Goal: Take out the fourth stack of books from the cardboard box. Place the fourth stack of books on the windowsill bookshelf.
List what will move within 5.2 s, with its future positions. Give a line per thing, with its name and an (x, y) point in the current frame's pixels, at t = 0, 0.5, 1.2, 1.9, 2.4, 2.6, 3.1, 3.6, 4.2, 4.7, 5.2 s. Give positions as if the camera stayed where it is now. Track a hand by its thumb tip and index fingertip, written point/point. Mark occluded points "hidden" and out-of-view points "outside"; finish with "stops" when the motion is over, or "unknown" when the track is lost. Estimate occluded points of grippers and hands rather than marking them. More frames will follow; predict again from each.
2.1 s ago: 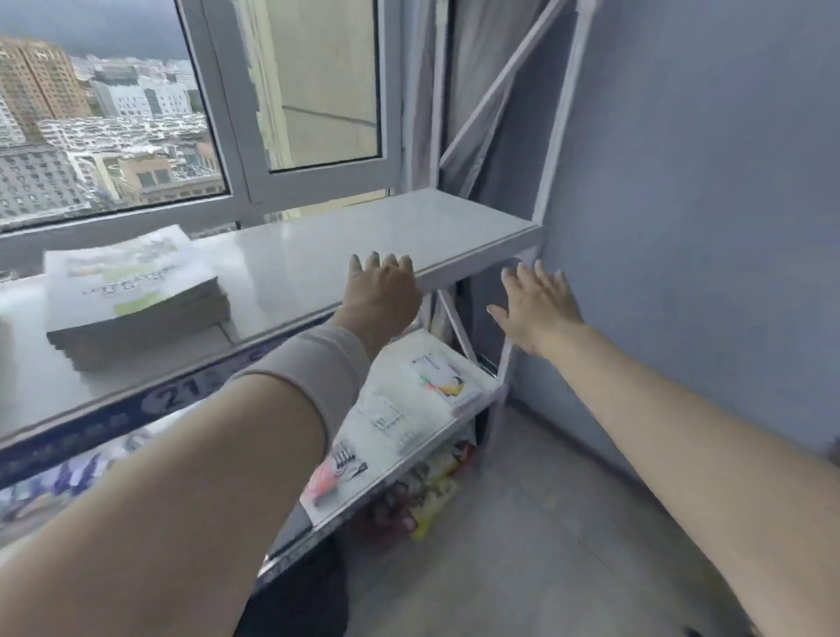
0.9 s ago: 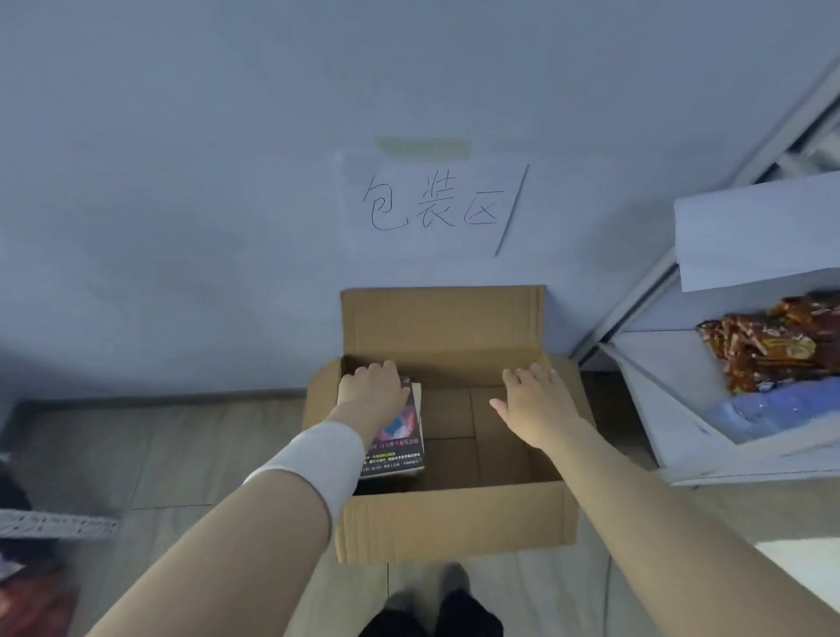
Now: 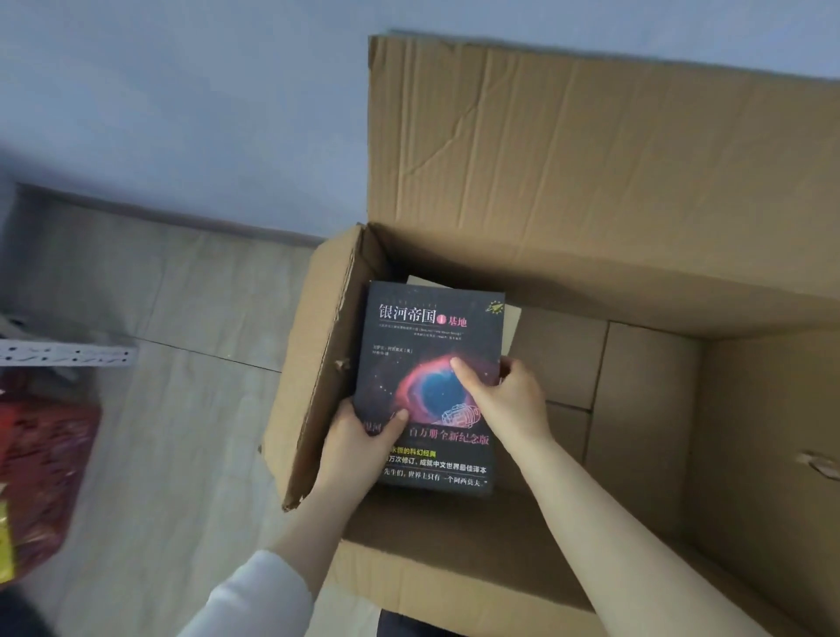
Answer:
book stack with black nebula cover: (429, 386) (458, 391) hidden hidden hidden hidden hidden hidden hidden hidden hidden
left hand: (405, 411)/(368, 401) (438, 422)/(401, 404) unknown
right hand: (450, 359)/(476, 362) (477, 355)/(486, 373) unknown

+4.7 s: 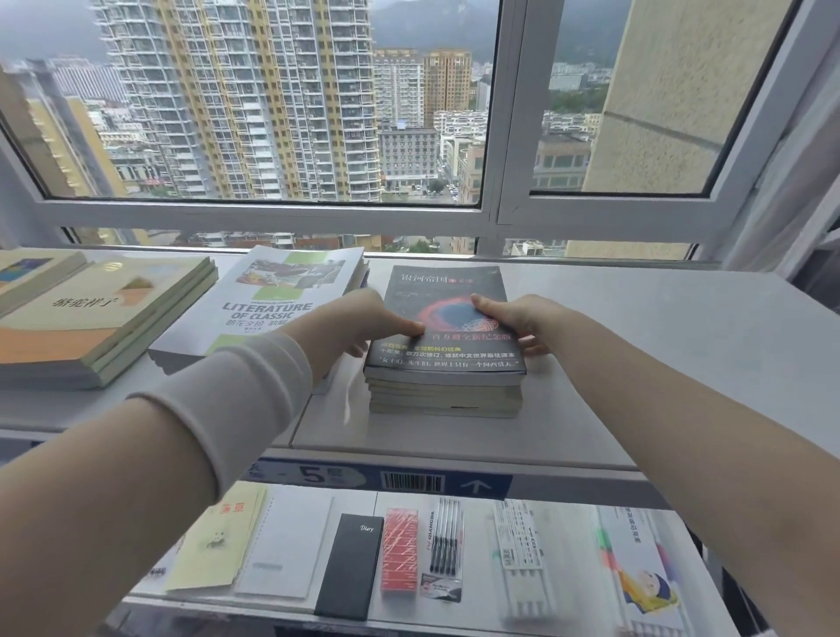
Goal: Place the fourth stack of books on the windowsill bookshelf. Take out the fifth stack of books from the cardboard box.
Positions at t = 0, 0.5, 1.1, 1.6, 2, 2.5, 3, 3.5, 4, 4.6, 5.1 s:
left hand: (426, 324)/(382, 327) (517, 375)/(502, 311) unknown
right hand: (466, 296)/(493, 324) (667, 418)/(732, 358) unknown

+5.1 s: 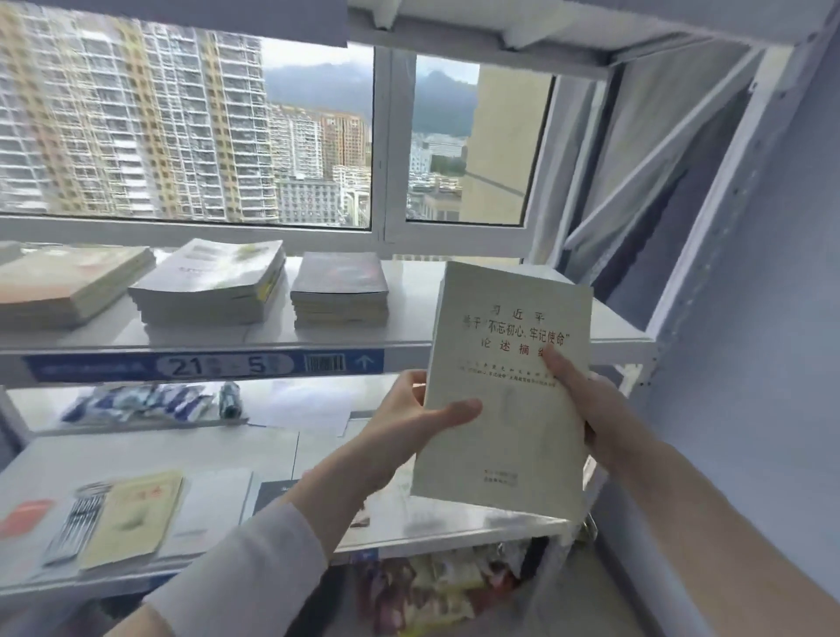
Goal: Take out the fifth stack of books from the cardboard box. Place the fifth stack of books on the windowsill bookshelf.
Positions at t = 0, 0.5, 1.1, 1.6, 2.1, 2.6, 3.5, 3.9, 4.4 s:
book stack with cream cover: (507, 389) (503, 260) (494, 263) (466, 287) (459, 286) stops
left hand: (479, 409)/(449, 379) (485, 283)/(460, 262) (473, 302)/(452, 278) (456, 280)/(436, 300) (447, 281)/(428, 295) (450, 280)/(416, 292) (625, 306)/(604, 278) outside unknown
right hand: (538, 350)/(520, 365) (523, 234)/(509, 241) (507, 262)/(507, 257) (470, 266)/(476, 291) (466, 271)/(479, 286) (465, 273)/(480, 285) (708, 345)/(758, 320) outside unknown

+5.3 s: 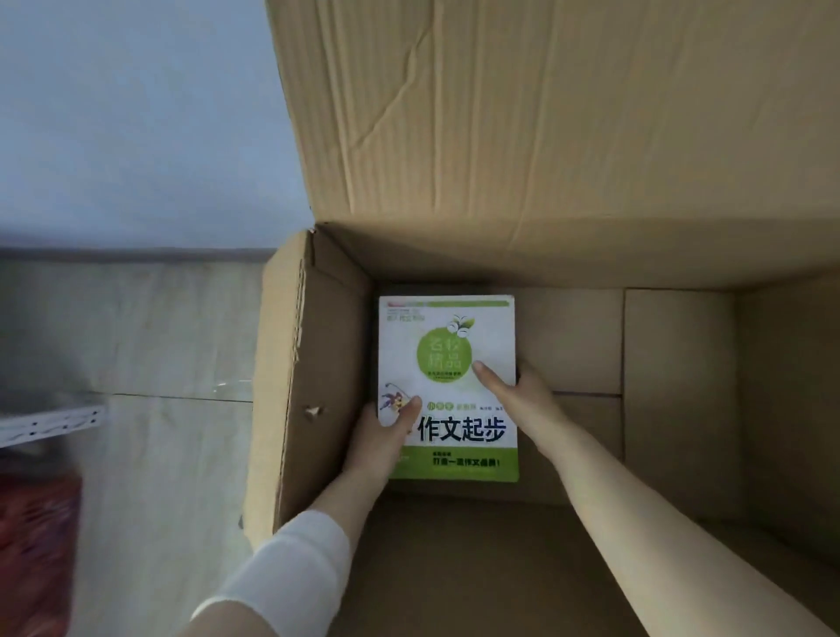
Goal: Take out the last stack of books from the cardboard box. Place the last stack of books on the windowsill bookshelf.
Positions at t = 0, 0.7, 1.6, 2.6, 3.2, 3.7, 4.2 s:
book stack with green and white cover: (448, 387) (492, 392) hidden hidden hidden hidden hidden
left hand: (419, 400)/(405, 404) (463, 411)/(458, 425) unknown
right hand: (472, 365)/(481, 361) (516, 329)/(516, 361) unknown

